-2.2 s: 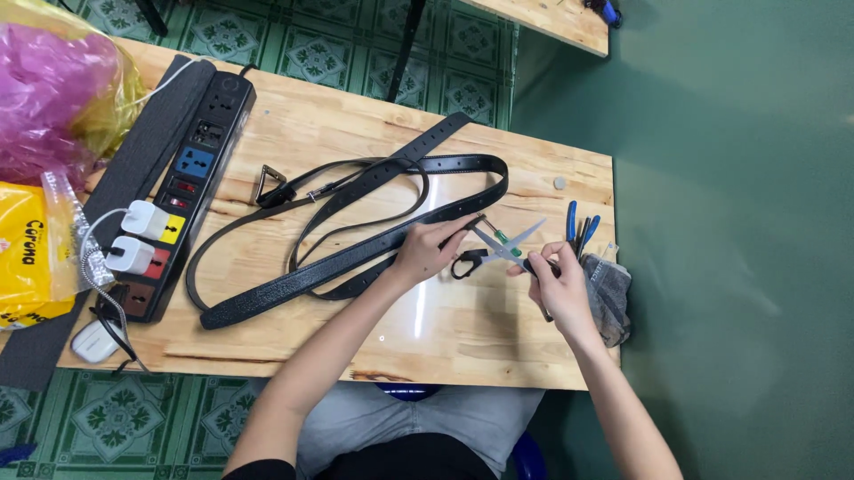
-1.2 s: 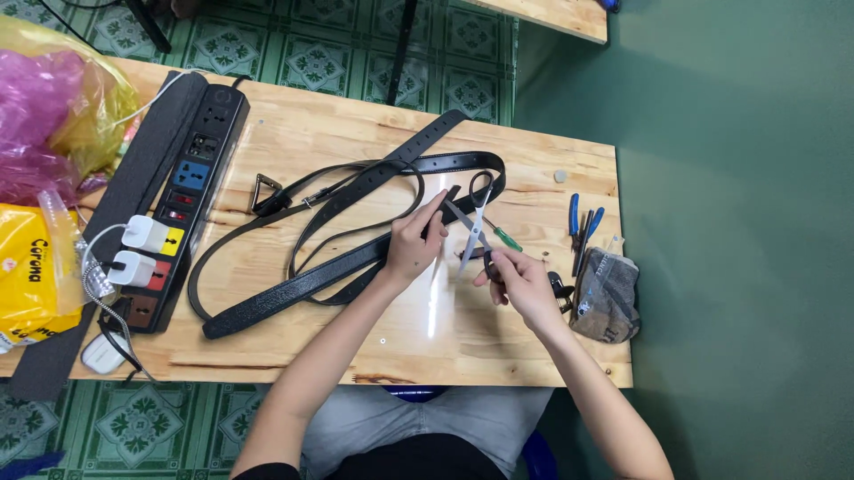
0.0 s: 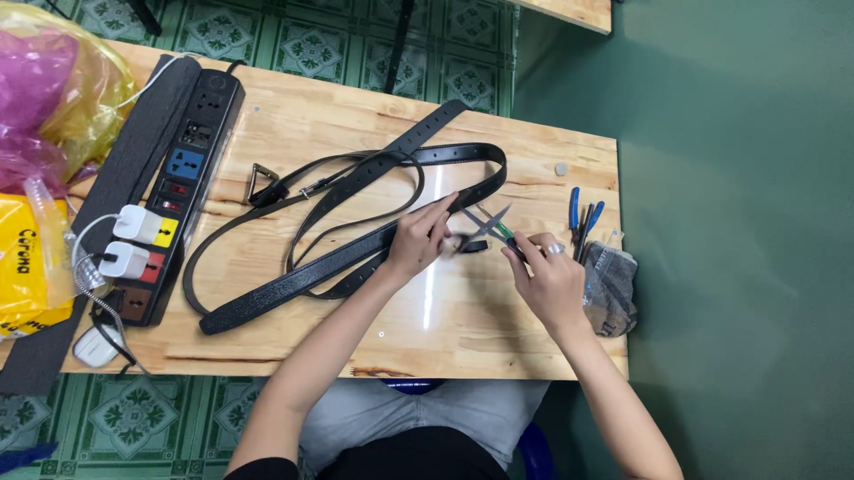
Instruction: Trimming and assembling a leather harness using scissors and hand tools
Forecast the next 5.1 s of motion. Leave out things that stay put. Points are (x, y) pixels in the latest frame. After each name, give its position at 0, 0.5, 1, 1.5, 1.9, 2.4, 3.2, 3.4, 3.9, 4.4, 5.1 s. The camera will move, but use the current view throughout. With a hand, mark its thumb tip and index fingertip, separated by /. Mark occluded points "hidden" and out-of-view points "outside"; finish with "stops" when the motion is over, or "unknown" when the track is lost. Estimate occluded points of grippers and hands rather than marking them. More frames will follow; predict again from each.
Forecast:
black-handled scissors: (486, 228) (487, 230) (480, 232) (480, 233) (487, 236) (488, 242) (497, 235) (500, 238) (496, 234) (490, 245) (538, 227)
right hand: (508, 247)/(514, 237) (496, 265)/(503, 245) (508, 245)/(497, 245) (496, 248)/(503, 239) (506, 253)/(505, 249) (505, 255)/(490, 261) (518, 262)/(518, 247) (522, 255)/(521, 234) (519, 252)/(517, 241) (511, 264)/(492, 267) (547, 247)/(552, 231)

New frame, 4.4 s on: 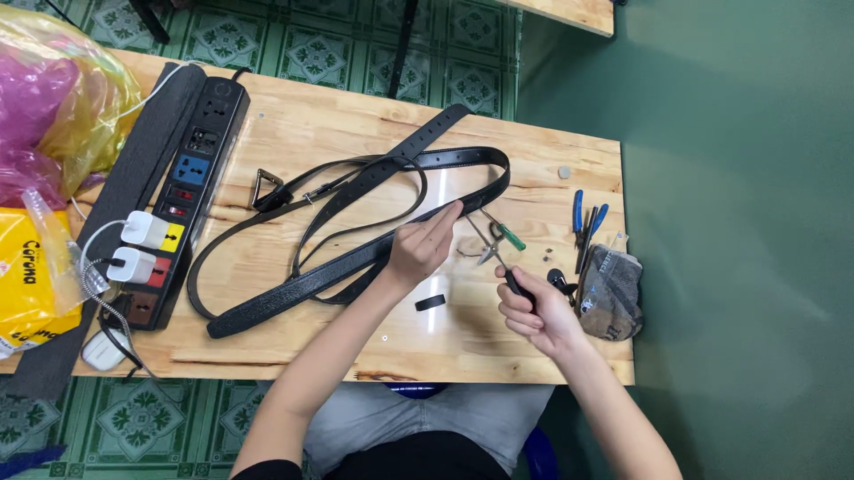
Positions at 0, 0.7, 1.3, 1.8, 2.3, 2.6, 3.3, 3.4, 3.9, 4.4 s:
black-handled scissors: (492, 249) (540, 231) (491, 256) stops
blue-handled cutting pliers: (586, 221) (586, 221) (586, 221) (589, 212) (586, 212) (593, 209) (551, 203) (550, 202) (527, 198) (516, 206)
left hand: (446, 219)/(464, 204) (449, 213)/(455, 200) (456, 223)/(461, 212) (467, 224)/(456, 204) (436, 192)/(444, 204) (441, 196)/(446, 209) (437, 198)/(440, 204) (440, 195)/(441, 203) stops
right hand: (513, 268)/(494, 271) (550, 250)/(555, 235) (498, 280)/(513, 265) (561, 211)/(600, 204) (571, 219)/(601, 211) (582, 216)/(633, 194) (550, 217)/(585, 199) (544, 218)/(583, 197) (539, 207)/(550, 199) (532, 210)/(529, 197)

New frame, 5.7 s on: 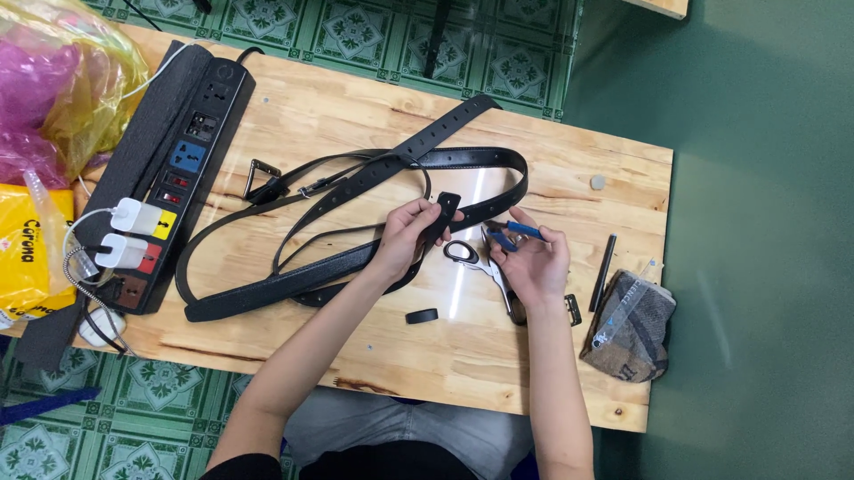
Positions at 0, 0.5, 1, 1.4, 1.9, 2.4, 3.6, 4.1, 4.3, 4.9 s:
black-handled scissors: (491, 269) (491, 269) (491, 269) (491, 269) (496, 272) (495, 260) (495, 252) (486, 243) (489, 242) (475, 254)
blue-handled cutting pliers: (511, 233) (565, 216) stops
left hand: (440, 203)/(442, 219) (446, 208)/(446, 222) (439, 204)/(443, 217) (442, 210)/(442, 217) (438, 209)/(439, 214) (437, 209)/(438, 214) (416, 194)/(426, 204) (429, 201)/(434, 214) (430, 201)/(436, 215) (438, 208)/(440, 221)
right hand: (545, 225)/(514, 209) (559, 230)/(573, 196) (540, 234)/(560, 208) (550, 227)/(564, 209) (484, 271)/(500, 266) (495, 269)/(497, 253) (507, 254)/(498, 249) (485, 253)/(489, 237) (484, 251)/(498, 226) (474, 260)/(483, 236)

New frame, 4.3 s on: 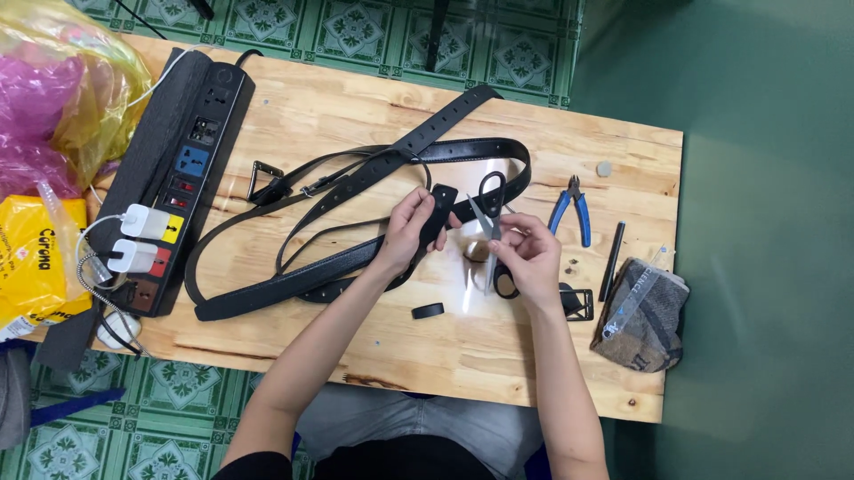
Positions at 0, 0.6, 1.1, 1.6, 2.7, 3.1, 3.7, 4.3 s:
black-handled scissors: (492, 233) (480, 246) (480, 244) (481, 244) (484, 241) (487, 242) stops
left hand: (431, 195)/(437, 208) (440, 201)/(442, 214) (443, 201)/(446, 215) (443, 202)/(446, 215) (452, 214)/(457, 215) stops
right hand: (488, 243)/(501, 216) (478, 252)/(486, 227) (480, 248)/(484, 233) (480, 247)/(483, 234) (484, 245)/(485, 237) (488, 245)/(488, 240) (489, 242)/(491, 243) (493, 235)/(495, 236)

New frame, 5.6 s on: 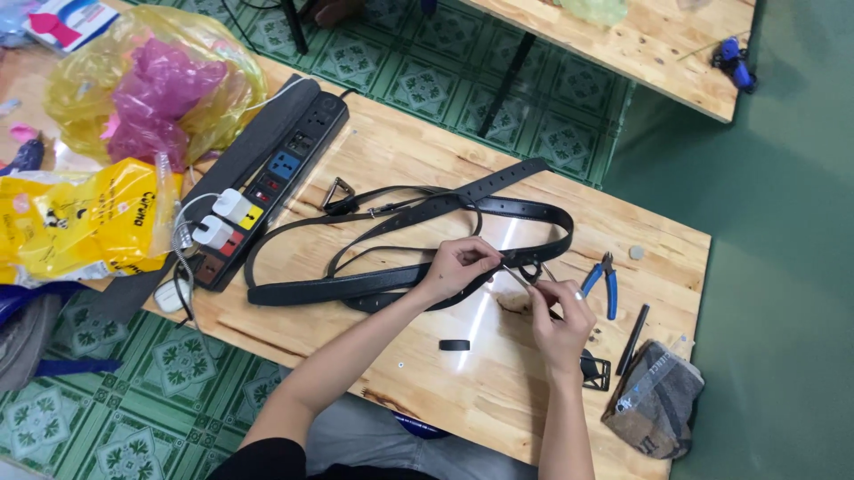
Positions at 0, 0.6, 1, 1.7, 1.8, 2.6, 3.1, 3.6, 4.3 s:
left hand: (497, 258)/(498, 256) (499, 257)/(498, 262) (497, 257)/(497, 260) (495, 255)/(494, 264) (496, 256)/(494, 265) (494, 260)/(487, 267) (491, 256)/(489, 263) (480, 251)/(480, 264) (495, 253)/(496, 249)
right hand: (531, 283)/(533, 284) (530, 285)/(533, 286) (530, 285)/(532, 286) (530, 289)/(533, 290) (529, 289)/(534, 290) (531, 291)/(536, 293) (519, 299)/(522, 299) (526, 300)/(524, 297) (529, 295)/(524, 290)

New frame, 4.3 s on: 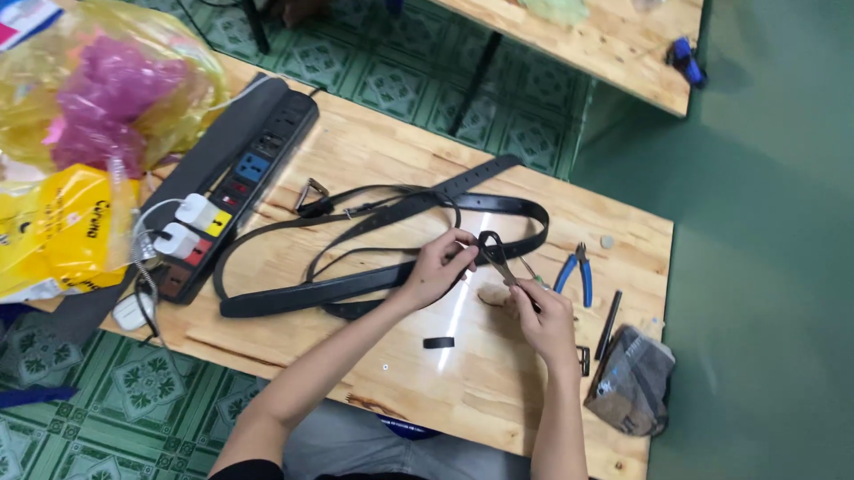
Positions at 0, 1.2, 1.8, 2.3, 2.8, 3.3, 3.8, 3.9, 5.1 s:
black-handled scissors: (507, 273) (506, 304) (499, 308) (501, 300) (504, 304) (512, 320) (510, 313) (510, 315) (510, 306)
left hand: (475, 249)/(476, 244) (472, 292)/(485, 270) (473, 285)/(484, 264) (470, 268)/(475, 251) (471, 275)/(477, 256) (470, 288)/(480, 270) (471, 285)/(480, 267) (471, 288)/(481, 269) (469, 282)/(477, 259)
right hand: (511, 288)/(505, 284) (518, 317)/(515, 315) (503, 324)/(487, 318) (502, 354)/(510, 306) (516, 329)/(513, 318) (528, 332)/(530, 324) (530, 326)/(534, 313) (526, 328)/(532, 315) (554, 314)/(534, 309)

